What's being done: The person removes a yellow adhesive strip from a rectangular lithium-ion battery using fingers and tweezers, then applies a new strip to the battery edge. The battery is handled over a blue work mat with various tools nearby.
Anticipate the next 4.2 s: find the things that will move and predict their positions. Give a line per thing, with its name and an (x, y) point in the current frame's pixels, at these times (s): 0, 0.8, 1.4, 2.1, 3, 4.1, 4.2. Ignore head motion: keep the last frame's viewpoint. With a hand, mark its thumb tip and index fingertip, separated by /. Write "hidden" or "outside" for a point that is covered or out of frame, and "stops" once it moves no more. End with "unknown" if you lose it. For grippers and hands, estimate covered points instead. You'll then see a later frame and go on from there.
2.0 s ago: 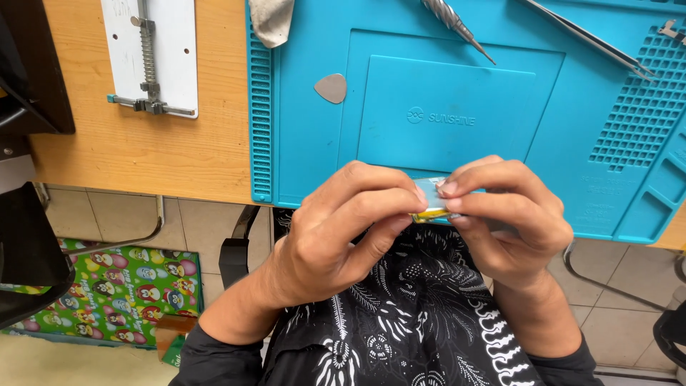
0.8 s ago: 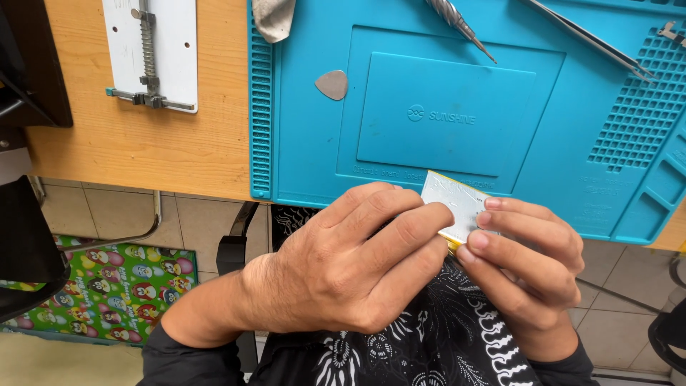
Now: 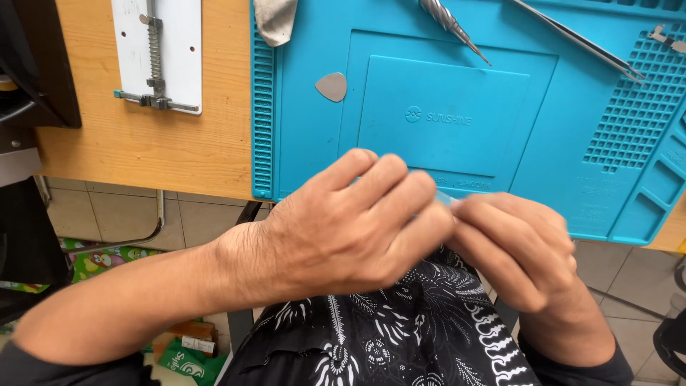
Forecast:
silver lithium-ion battery with yellow edges: (447, 204) (466, 209) (461, 223) (451, 262) (467, 274) (483, 182) (483, 158)
left hand: (441, 204)/(418, 217) (432, 247)/(416, 260) (427, 281)/(426, 244) (446, 297)/(436, 290) (451, 290)/(428, 266) (477, 195)/(467, 191) (475, 175)/(469, 167)
right hand: (452, 227)/(451, 220) (488, 235)/(479, 254) (495, 258)/(493, 262) (477, 283)/(488, 280) (452, 271)/(471, 266) (479, 191)/(490, 189) (476, 175)/(493, 169)

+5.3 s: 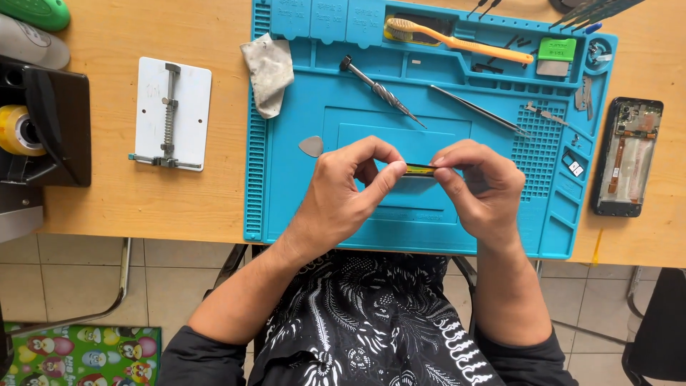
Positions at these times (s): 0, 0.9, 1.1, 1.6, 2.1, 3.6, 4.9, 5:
silver lithium-ion battery with yellow edges: (417, 170) (393, 173) (395, 173) (394, 167) (409, 161) (353, 165) (360, 166) (361, 164)
left hand: (401, 163)/(403, 169) (389, 206)/(386, 196) (399, 213)/(406, 218) (397, 180)/(405, 182) (410, 166)/(409, 164) (380, 166)/(379, 162) (373, 165)/(365, 155) (373, 157)/(362, 154)
right hand: (436, 168)/(438, 164) (415, 206)/(417, 209) (423, 194)/(423, 198) (429, 182)/(428, 168) (421, 165)/(424, 159) (397, 232)/(397, 208) (386, 208)/(378, 191) (382, 208)/(378, 190)

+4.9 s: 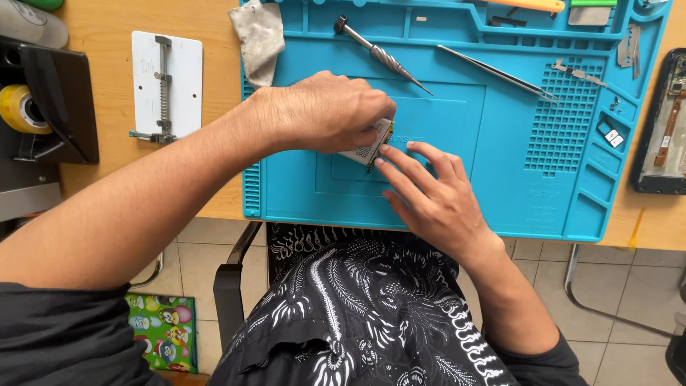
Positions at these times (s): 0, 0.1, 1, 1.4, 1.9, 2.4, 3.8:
silver lithium-ion battery with yellow edges: (361, 137) (363, 135) (350, 121) (350, 121) (362, 116) (361, 107) (361, 107)
left hand: (375, 136)/(367, 126) (376, 127)/(365, 125) (363, 176)/(367, 161) (361, 178)/(360, 158) (349, 131)/(367, 109) (348, 167)/(350, 141) (365, 180)/(368, 151)
right hand: (388, 183)/(378, 163) (386, 183)/(380, 163) (400, 167)/(394, 141) (401, 161)/(381, 144) (401, 164)/(387, 151) (395, 165)/(384, 149) (405, 152)/(393, 138)

